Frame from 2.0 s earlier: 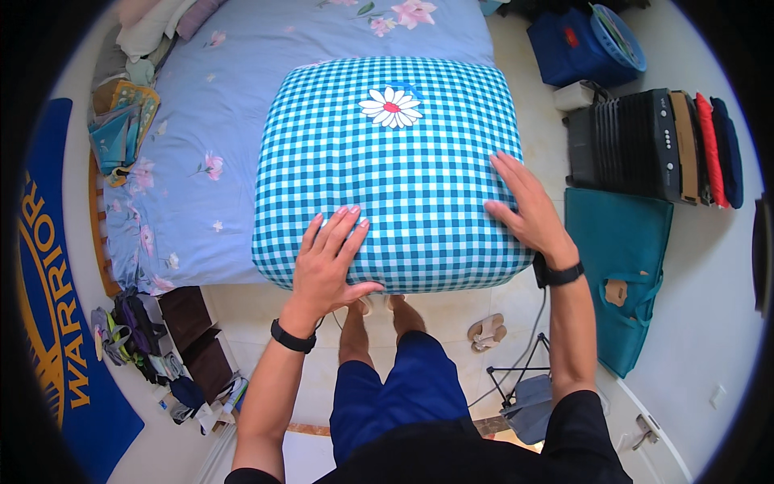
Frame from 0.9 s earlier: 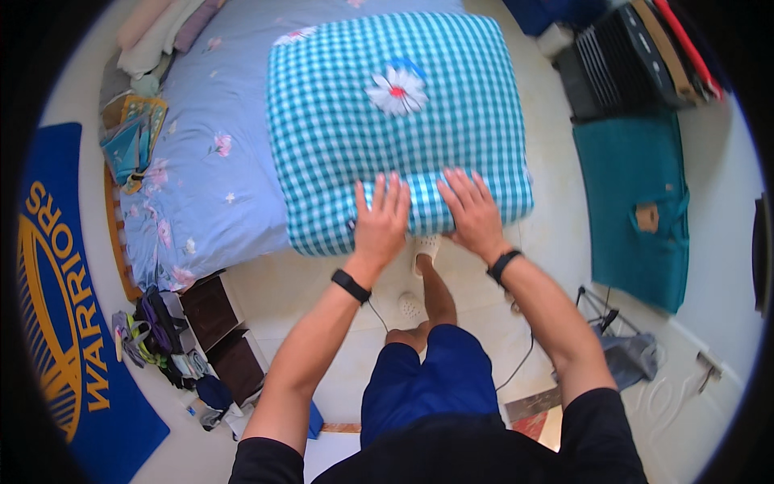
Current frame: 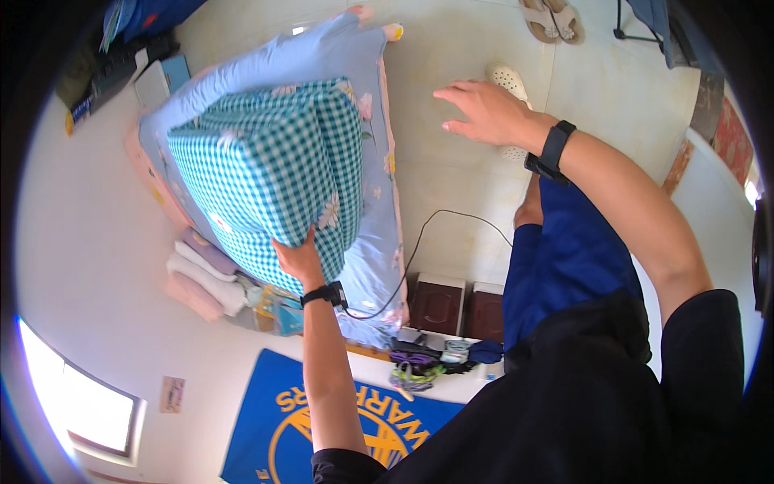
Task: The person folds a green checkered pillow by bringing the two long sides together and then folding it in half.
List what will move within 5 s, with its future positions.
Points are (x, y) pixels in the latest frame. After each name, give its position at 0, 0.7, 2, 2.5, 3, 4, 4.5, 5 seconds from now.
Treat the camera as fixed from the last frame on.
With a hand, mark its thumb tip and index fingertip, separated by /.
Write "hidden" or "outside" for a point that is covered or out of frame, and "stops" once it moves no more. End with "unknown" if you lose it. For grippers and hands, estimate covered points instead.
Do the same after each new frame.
teal checkered daisy pillow: (272, 181) (271, 182) (294, 192) (290, 202) (307, 188) (309, 171) (308, 186) (309, 165)
left hand: (313, 229)/(272, 237) (313, 235)/(268, 236) (351, 258)/(316, 255) (341, 216)/(348, 244) (352, 179)/(405, 230) (332, 116)/(389, 155) (283, 125)/(335, 145) (340, 173)/(374, 143)
right hand: (451, 124)/(439, 94) (436, 102)/(431, 76) (315, 75)/(314, 68) (252, 44)/(256, 44) (256, 95)/(250, 101) (187, 101)/(196, 110) (256, 121)/(287, 188) (251, 110)/(284, 183)

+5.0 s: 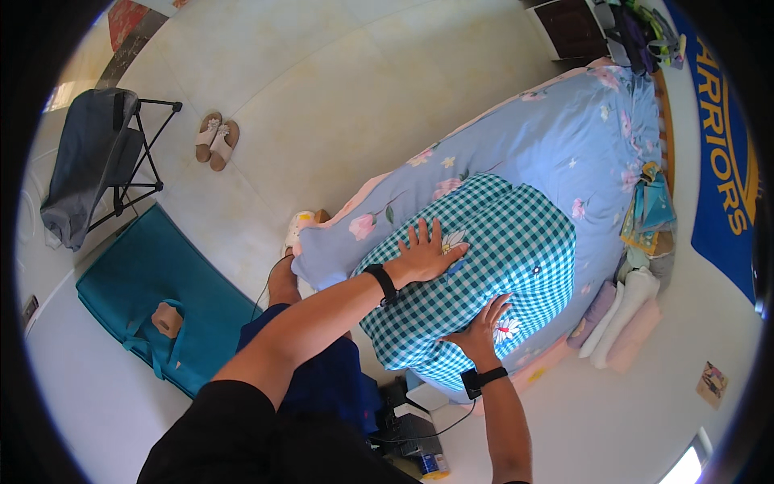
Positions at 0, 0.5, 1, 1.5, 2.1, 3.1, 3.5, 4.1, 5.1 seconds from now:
teal checkered daisy pillow: (472, 276) (484, 285) (473, 281) (485, 269) (491, 262) (538, 306) (534, 303) (528, 316) (526, 301)
left hand: (465, 248)/(432, 221) (467, 248)/(444, 223) (433, 246)/(423, 229) (208, 183)/(214, 178) (210, 167)/(216, 166) (536, 240)/(537, 280) (531, 246)/(528, 267) (540, 234)/(537, 284) (555, 225)/(551, 263)
right hand: (437, 341)/(496, 293) (441, 327)/(503, 278) (447, 333)/(512, 293) (455, 340)/(487, 318) (443, 301)/(481, 298) (516, 276)/(533, 288) (504, 273)/(521, 279) (510, 282)/(523, 289) (515, 277)/(525, 282)

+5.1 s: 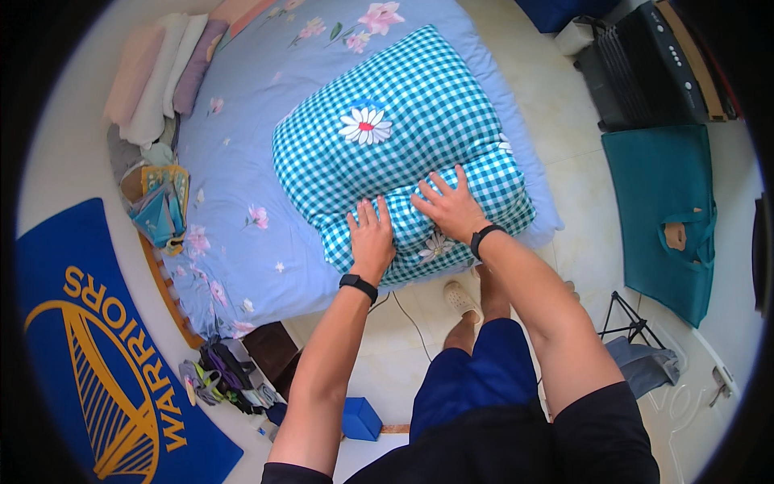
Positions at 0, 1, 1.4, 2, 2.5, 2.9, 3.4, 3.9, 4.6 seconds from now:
teal checkered daisy pillow: (402, 155) (390, 148) (396, 168) (396, 169) (389, 150) (388, 149) (390, 149) (388, 150) (392, 174)
left hand: (380, 237)/(377, 199) (394, 238)/(390, 213) (388, 238)/(387, 205) (388, 226)/(384, 204) (390, 248)/(389, 217) (393, 245)/(388, 210) (418, 238)/(388, 194) (415, 226)/(413, 196) (435, 228)/(429, 205)
right hand: (428, 207)/(416, 198) (443, 220)/(426, 210) (439, 214)/(417, 203) (438, 209)/(418, 199) (448, 221)/(425, 209) (484, 200)/(454, 174) (484, 183)/(453, 166) (453, 236)/(429, 188) (472, 213)/(446, 201)

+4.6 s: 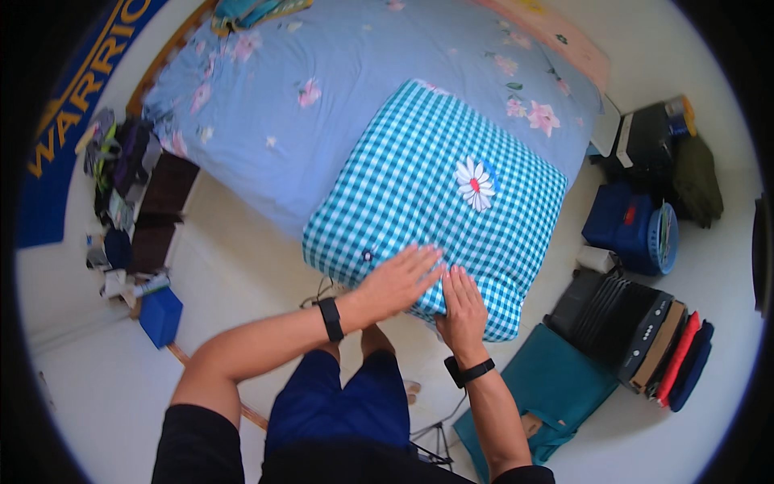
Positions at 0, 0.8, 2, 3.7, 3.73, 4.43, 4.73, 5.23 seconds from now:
teal checkered daisy pillow: (441, 208) (429, 223) (439, 218) (456, 207) (455, 207) (459, 194) (462, 200) (463, 206)
left hand: (417, 285)/(438, 264) (408, 270)/(411, 259) (390, 288)/(408, 275) (335, 225)/(375, 199) (334, 224)/(373, 199) (318, 235)/(352, 205) (323, 232)/(356, 187) (326, 214)/(360, 186)
right hand: (447, 307)/(447, 276) (413, 310)/(436, 257) (423, 307)/(429, 277) (455, 307)/(474, 265) (455, 305)/(473, 265) (458, 305)/(461, 274) (476, 322)/(497, 276) (500, 312)/(507, 281)

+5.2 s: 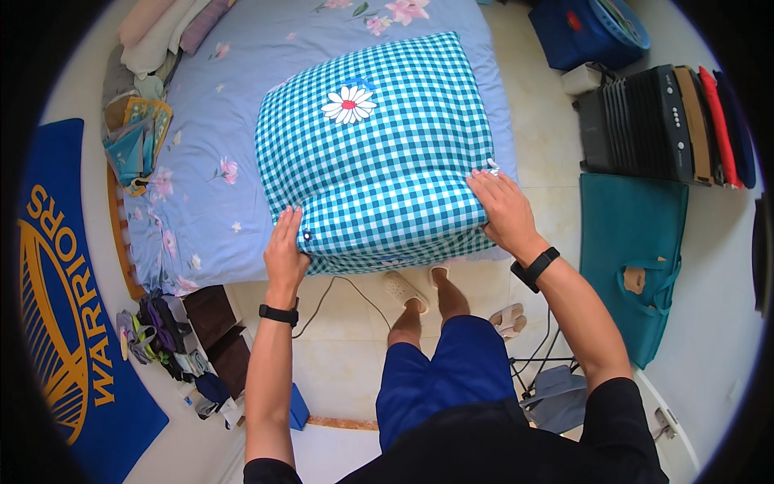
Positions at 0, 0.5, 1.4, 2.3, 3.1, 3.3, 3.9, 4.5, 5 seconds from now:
teal checkered daisy pillow: (377, 155) (372, 171) (386, 158) (369, 159) (384, 164) (386, 160) (383, 169) (390, 171) (391, 179)
left hand: (295, 247)/(297, 210) (318, 271)/(272, 248) (292, 243)/(307, 236) (271, 255)/(278, 253) (315, 237)/(307, 225) (327, 228)/(313, 210) (360, 247)/(375, 182) (363, 249)/(373, 190) unknown
right hand: (491, 211)/(470, 181) (487, 234)/(497, 192) (514, 213)/(507, 214) (480, 212)/(481, 197) (474, 239)/(494, 214) (472, 233)/(490, 212) (440, 226)/(441, 156) (429, 244)/(424, 172) (426, 246)/(423, 176)

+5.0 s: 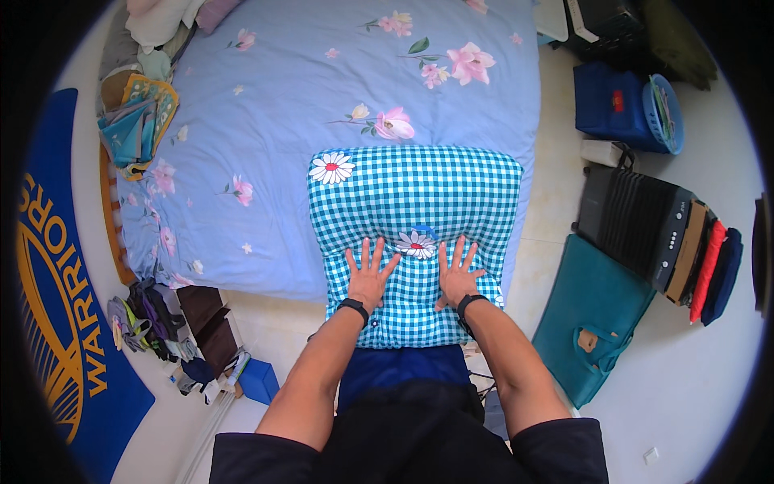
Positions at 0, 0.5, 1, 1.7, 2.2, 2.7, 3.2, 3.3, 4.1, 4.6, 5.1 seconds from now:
right hand: (437, 310)/(445, 246) (436, 310)/(445, 250) (435, 312)/(445, 257) (435, 308)/(444, 246) (437, 301)/(447, 233) (440, 301)/(450, 247) (441, 284)/(461, 248) (439, 272)/(469, 239) (423, 286)/(480, 251) (423, 291)/(484, 262) (424, 293)/(483, 266)

